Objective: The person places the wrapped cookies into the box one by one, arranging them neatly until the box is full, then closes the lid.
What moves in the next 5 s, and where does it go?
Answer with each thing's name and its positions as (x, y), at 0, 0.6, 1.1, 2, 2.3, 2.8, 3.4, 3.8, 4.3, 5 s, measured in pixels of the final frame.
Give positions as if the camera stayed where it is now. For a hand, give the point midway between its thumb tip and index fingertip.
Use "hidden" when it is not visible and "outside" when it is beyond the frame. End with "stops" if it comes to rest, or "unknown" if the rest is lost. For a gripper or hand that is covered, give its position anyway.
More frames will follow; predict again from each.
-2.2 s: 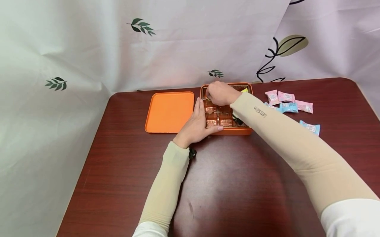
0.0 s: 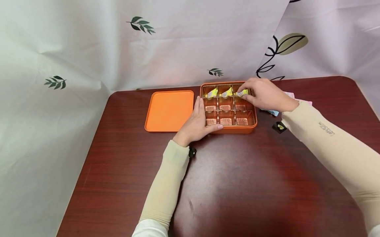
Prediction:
blue wrapped cookie: (274, 113) (274, 113) (274, 113) (269, 107) (269, 108) (270, 109) (270, 108) (268, 107) (266, 103) (261, 100)
right hand: (240, 93) (253, 98) (263, 105) (271, 109) (272, 109) (272, 109) (273, 108) (270, 106) (267, 103) (262, 99)

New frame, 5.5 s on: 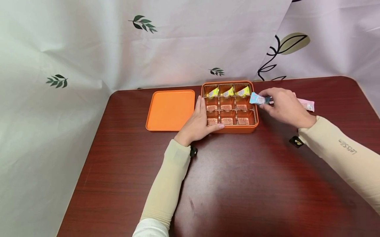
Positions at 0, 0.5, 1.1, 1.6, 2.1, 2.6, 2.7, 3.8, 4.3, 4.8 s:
blue wrapped cookie: (259, 99) (254, 100) (248, 101) (247, 102) (246, 103) stops
right hand: (260, 100) (255, 99) (248, 99) (247, 100) (246, 101) (245, 102) (244, 103) (242, 105) (247, 101) (255, 99)

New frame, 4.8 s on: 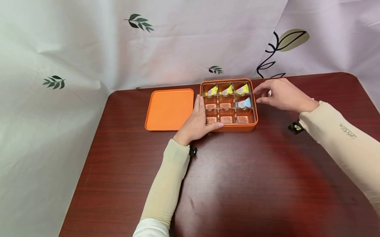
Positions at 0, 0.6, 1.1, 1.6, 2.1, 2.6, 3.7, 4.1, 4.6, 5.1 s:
blue wrapped cookie: (289, 104) (289, 104) (289, 104) (289, 104) (286, 105) (285, 104) (282, 100) (279, 99) (274, 100) (270, 97)
right hand: (254, 97) (266, 96) (276, 98) (284, 101) (286, 103) (285, 105) (282, 99) (281, 96) (279, 96) (277, 94)

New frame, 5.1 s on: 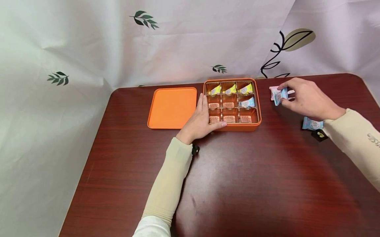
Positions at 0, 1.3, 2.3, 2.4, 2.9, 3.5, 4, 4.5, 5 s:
blue wrapped cookie: (281, 96) (269, 93) (255, 95) (254, 95) (248, 95) (239, 99) (233, 100) (231, 100) (230, 101)
right hand: (281, 94) (271, 92) (257, 93) (256, 93) (250, 94) (240, 99) (233, 99) (231, 99) (229, 99)

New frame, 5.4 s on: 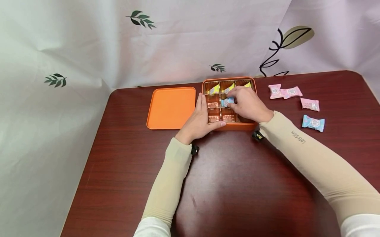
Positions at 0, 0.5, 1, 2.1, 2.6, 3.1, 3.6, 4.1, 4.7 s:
right hand: (226, 99) (224, 101) (226, 101) (234, 102) (245, 103) (261, 109) (279, 114) (294, 119) (307, 122)

